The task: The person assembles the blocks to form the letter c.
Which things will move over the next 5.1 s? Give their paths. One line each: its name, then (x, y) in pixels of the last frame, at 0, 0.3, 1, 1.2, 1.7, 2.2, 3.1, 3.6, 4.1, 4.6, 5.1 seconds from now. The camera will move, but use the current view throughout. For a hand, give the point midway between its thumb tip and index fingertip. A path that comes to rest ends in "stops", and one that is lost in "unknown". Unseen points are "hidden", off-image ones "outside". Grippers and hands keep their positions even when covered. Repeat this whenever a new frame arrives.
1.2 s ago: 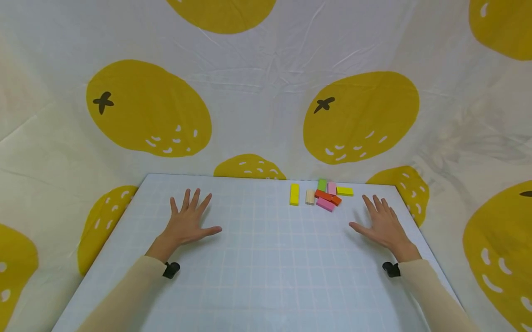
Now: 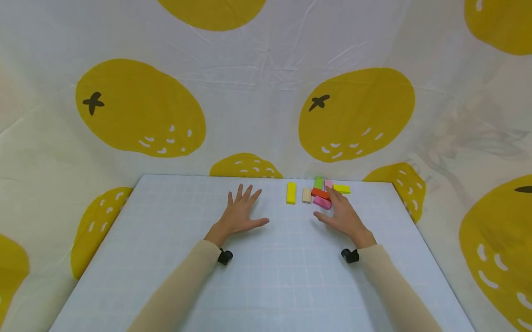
yellow rectangular block: (291, 193) (291, 193) (291, 193) (291, 193) (291, 196) (288, 201) (285, 205) (280, 208) (266, 211) (256, 218) (250, 223)
natural wood block: (307, 195) (307, 195) (307, 195) (307, 195) (305, 199) (304, 200) (305, 203) (301, 206) (293, 214) (285, 221) (276, 228)
left hand: (264, 206) (273, 206) (285, 203) (288, 205) (289, 211) (288, 204) (285, 206) (281, 209) (267, 213) (257, 220) (251, 226)
right hand: (321, 202) (313, 202) (306, 201) (304, 201) (303, 204) (302, 202) (304, 206) (300, 210) (292, 217) (285, 225) (276, 232)

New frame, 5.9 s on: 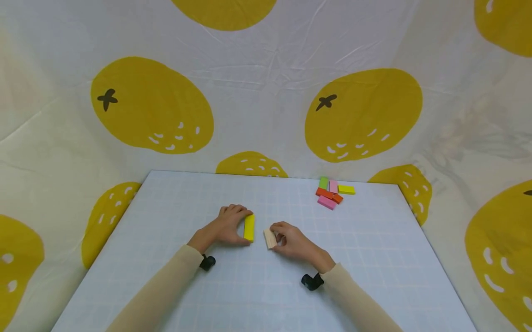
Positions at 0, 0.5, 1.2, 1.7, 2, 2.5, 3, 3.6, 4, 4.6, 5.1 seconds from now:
natural wood block: (270, 239) (267, 241) (261, 247) (256, 251) (256, 251) (256, 251) (252, 253) stops
right hand: (269, 242) (266, 246) (260, 252) (256, 255) (256, 255) (255, 256) (251, 259) (250, 261) (250, 260) (252, 255) (281, 223)

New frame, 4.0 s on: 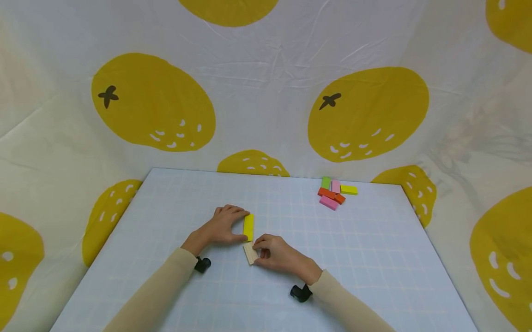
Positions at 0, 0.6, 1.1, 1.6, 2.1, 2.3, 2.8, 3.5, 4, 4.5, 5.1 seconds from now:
bright pink block: (328, 203) (328, 203) (328, 203) (328, 203) (329, 203) (327, 204) (328, 204) (325, 206) (316, 213) (304, 220) (293, 230)
right hand: (251, 261) (253, 256) (283, 224) (317, 207) (327, 204) (326, 204) (327, 205) (325, 208) (316, 215) (303, 223) (291, 234)

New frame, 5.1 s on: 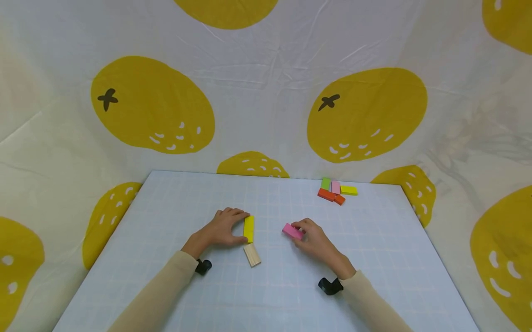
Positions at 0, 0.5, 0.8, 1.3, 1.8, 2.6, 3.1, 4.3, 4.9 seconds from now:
bright pink block: (293, 231) (288, 231) (285, 227) (278, 219) (273, 212) (262, 210) (262, 208) (252, 209) (251, 209)
right hand: (291, 235) (287, 234) (284, 231) (276, 222) (270, 215) (260, 211) (262, 207) (251, 207) (249, 208)

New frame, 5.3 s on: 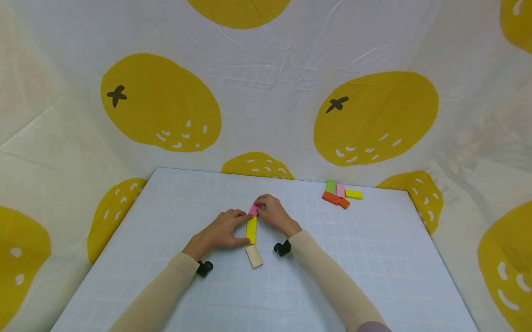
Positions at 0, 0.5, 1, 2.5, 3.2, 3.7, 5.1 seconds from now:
long red-orange block: (331, 197) (331, 197) (331, 197) (331, 197) (330, 196) (327, 199) (317, 199)
right hand: (253, 208) (253, 208) (254, 208) (300, 193) (327, 195) (324, 199) (315, 201)

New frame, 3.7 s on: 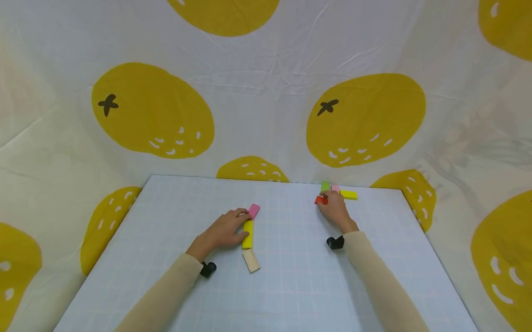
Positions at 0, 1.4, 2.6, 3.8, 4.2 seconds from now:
long red-orange block: (322, 200) (312, 201) (290, 201) (271, 200) (267, 202)
right hand: (319, 201) (310, 202) (286, 202) (267, 201) (262, 202)

